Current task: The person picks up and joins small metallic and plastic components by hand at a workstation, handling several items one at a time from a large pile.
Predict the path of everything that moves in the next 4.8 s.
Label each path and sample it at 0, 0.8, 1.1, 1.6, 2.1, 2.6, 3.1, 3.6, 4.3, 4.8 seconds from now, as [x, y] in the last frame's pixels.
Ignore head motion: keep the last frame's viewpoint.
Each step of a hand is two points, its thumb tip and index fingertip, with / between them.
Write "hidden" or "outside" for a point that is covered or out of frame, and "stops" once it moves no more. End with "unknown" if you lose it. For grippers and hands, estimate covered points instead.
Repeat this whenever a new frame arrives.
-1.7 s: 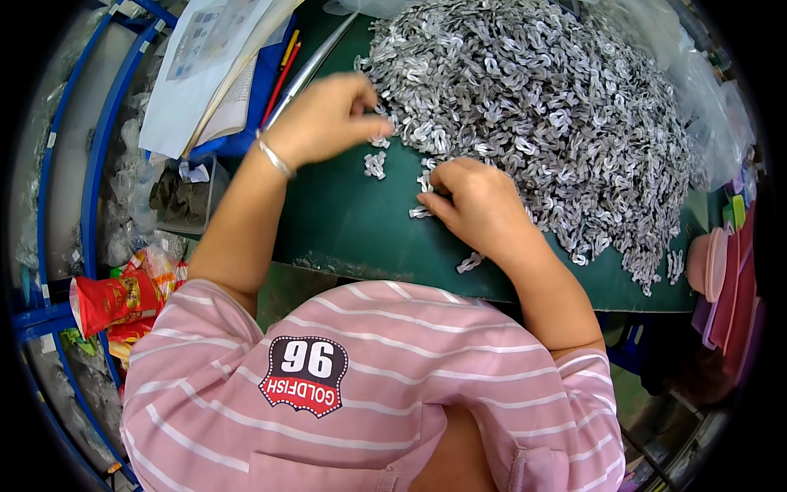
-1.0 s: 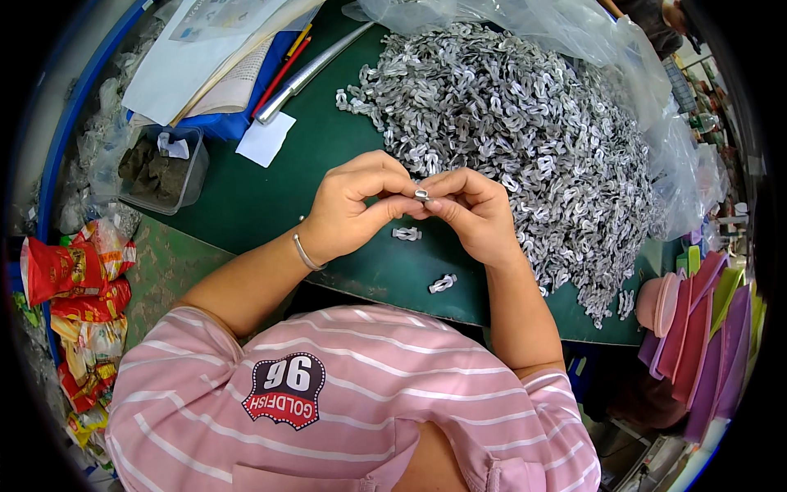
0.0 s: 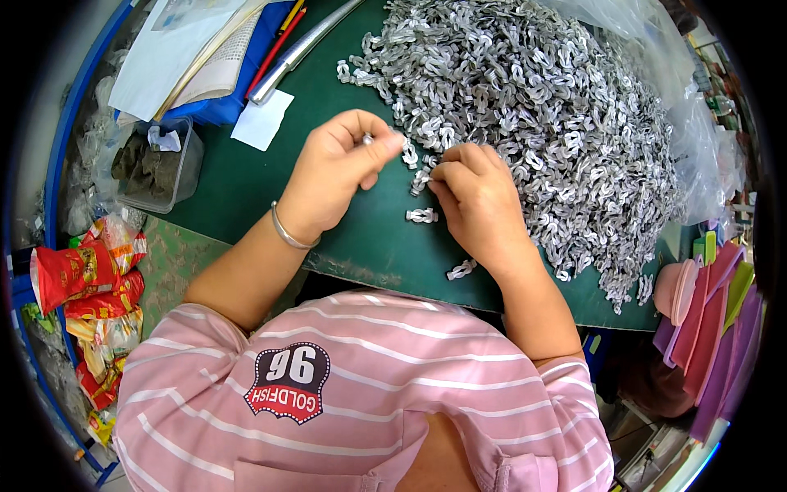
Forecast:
small grey clip: [366, 139] [374, 166] hidden hidden hidden hidden hidden hidden hidden hidden
small grey clip: [422, 215] [422, 215] [422, 215] [427, 188] [429, 175] hidden hidden hidden hidden hidden
small grey clip: hidden hidden hidden hidden hidden [424, 180] [422, 167] [429, 158] hidden hidden
small grey clip: hidden hidden hidden hidden hidden hidden hidden hidden [397, 162] [415, 161]
bunch of grey clips: hidden hidden hidden [376, 175] [371, 175] [365, 149] [370, 159] [360, 164] [341, 137] [361, 149]
left hand: [395, 134]/[390, 140] [408, 175]/[414, 157] [397, 152]/[418, 148] [421, 198]/[417, 178] [418, 185]/[422, 167] [359, 119]/[378, 122] [411, 170]/[409, 151] [406, 165]/[416, 154] [326, 97]/[371, 97] [398, 145]/[402, 149]
right hand: [441, 184]/[445, 178] [439, 191]/[461, 163] [445, 184]/[460, 163] [434, 204]/[446, 191] [439, 191]/[453, 167] [447, 170]/[453, 163] [443, 173]/[435, 169] [447, 170]/[466, 153] [417, 191]/[409, 177] [437, 172]/[444, 162]

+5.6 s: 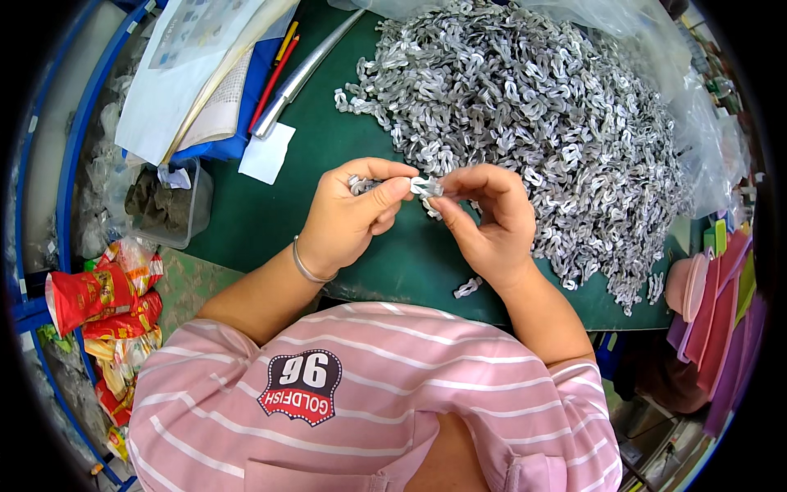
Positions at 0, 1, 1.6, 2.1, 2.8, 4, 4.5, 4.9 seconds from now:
small grey clip: [425, 187] [421, 206] [415, 184] hidden hidden hidden hidden hidden
small grey clip: hidden hidden hidden hidden hidden hidden [443, 175] [407, 138]
bunch of grey clips: [362, 186] [376, 203] [366, 193] [379, 196] [370, 200] [387, 150] [390, 168] [382, 165]
left hand: [402, 185]/[413, 179] [421, 214]/[417, 195] [392, 171]/[407, 168] [421, 200]/[425, 184] [413, 208]/[413, 191] [425, 157]/[424, 145] [430, 171]/[439, 169] [397, 123]/[422, 122]
right hand: [438, 199]/[454, 179] [443, 213]/[434, 204] [476, 180]/[482, 175] [446, 211]/[447, 208] [442, 214]/[437, 205] [461, 174]/[469, 170] [458, 183]/[463, 176] [457, 179]/[464, 171]

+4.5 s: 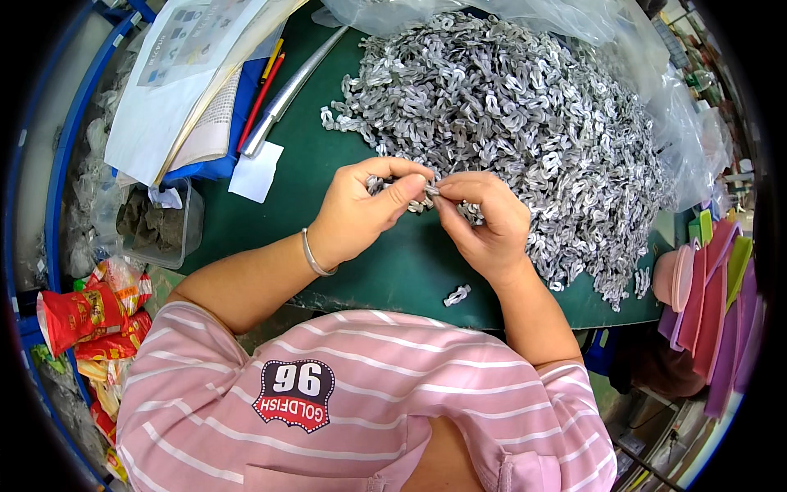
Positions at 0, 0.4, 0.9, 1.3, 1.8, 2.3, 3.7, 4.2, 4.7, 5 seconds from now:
small grey clip: [430, 189] [395, 155] hidden hidden hidden hidden hidden hidden hidden hidden
bunch of grey clips: [379, 184] [371, 181] [373, 168] [377, 176] [376, 186] [392, 208] [380, 190] stops
left hand: [418, 186]/[426, 183] [385, 140]/[409, 139] [413, 173]/[409, 166] [419, 193]/[418, 169] [417, 190]/[424, 182] [407, 170]/[426, 183] [422, 201]/[419, 179] [414, 185]/[424, 179] [416, 192]/[420, 173] [417, 200]/[419, 180]
right hand: [445, 196]/[450, 190] [444, 192]/[450, 185] [435, 208]/[440, 194] [434, 206]/[435, 192] [447, 197]/[456, 181] [443, 201]/[452, 197] [440, 197]/[441, 179] [443, 198]/[471, 160] [440, 191]/[446, 183] [440, 194]/[445, 189]

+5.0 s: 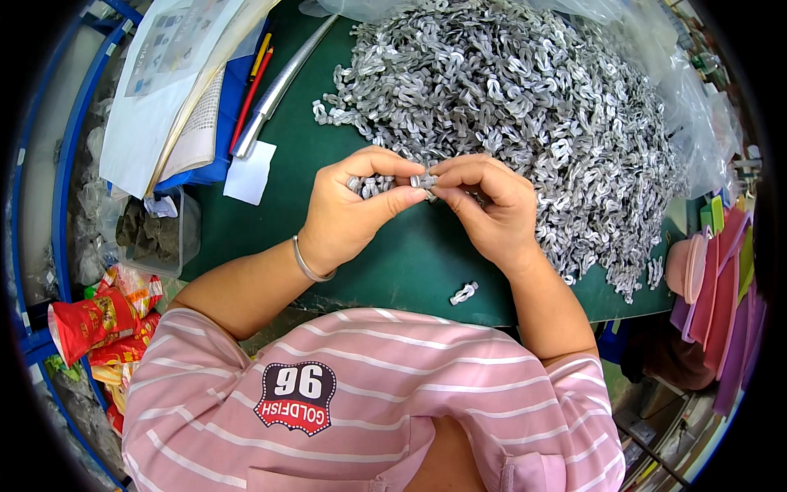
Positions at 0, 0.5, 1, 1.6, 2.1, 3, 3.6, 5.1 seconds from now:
small grey clip: hidden hidden hidden hidden hidden [462, 160] [425, 169] [400, 162]
bunch of grey clips: [371, 186] [373, 174] [376, 172] [372, 185] [387, 190] hidden hidden hidden
left hand: [417, 195]/[418, 174] [372, 136]/[392, 143] [416, 179]/[415, 167] [420, 189]/[420, 174] [389, 145]/[422, 158] outside [397, 161]/[410, 150] [384, 147]/[405, 143]
right hand: [442, 187]/[446, 182] [469, 160]/[468, 151] [439, 180]/[442, 166] [447, 187]/[451, 169] [476, 166]/[484, 161] [475, 159]/[467, 153] [439, 185]/[459, 162] [440, 178]/[443, 169]

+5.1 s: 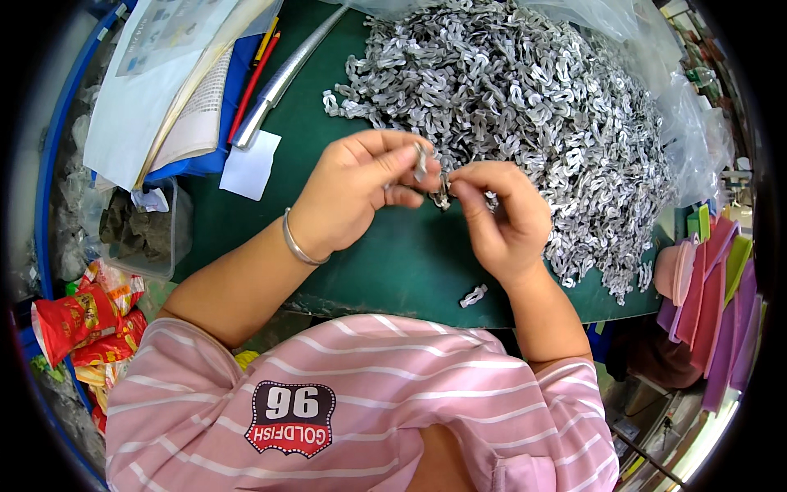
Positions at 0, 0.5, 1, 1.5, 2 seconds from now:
left hand: [406, 145]/[426, 142] [381, 120]/[382, 120] [404, 144]/[402, 138] [419, 171]/[419, 151] [422, 177]/[426, 164]
right hand: [462, 180]/[468, 172] [421, 188]/[433, 181] [438, 183]/[445, 178] [437, 180]/[440, 167] [446, 179]/[454, 168]

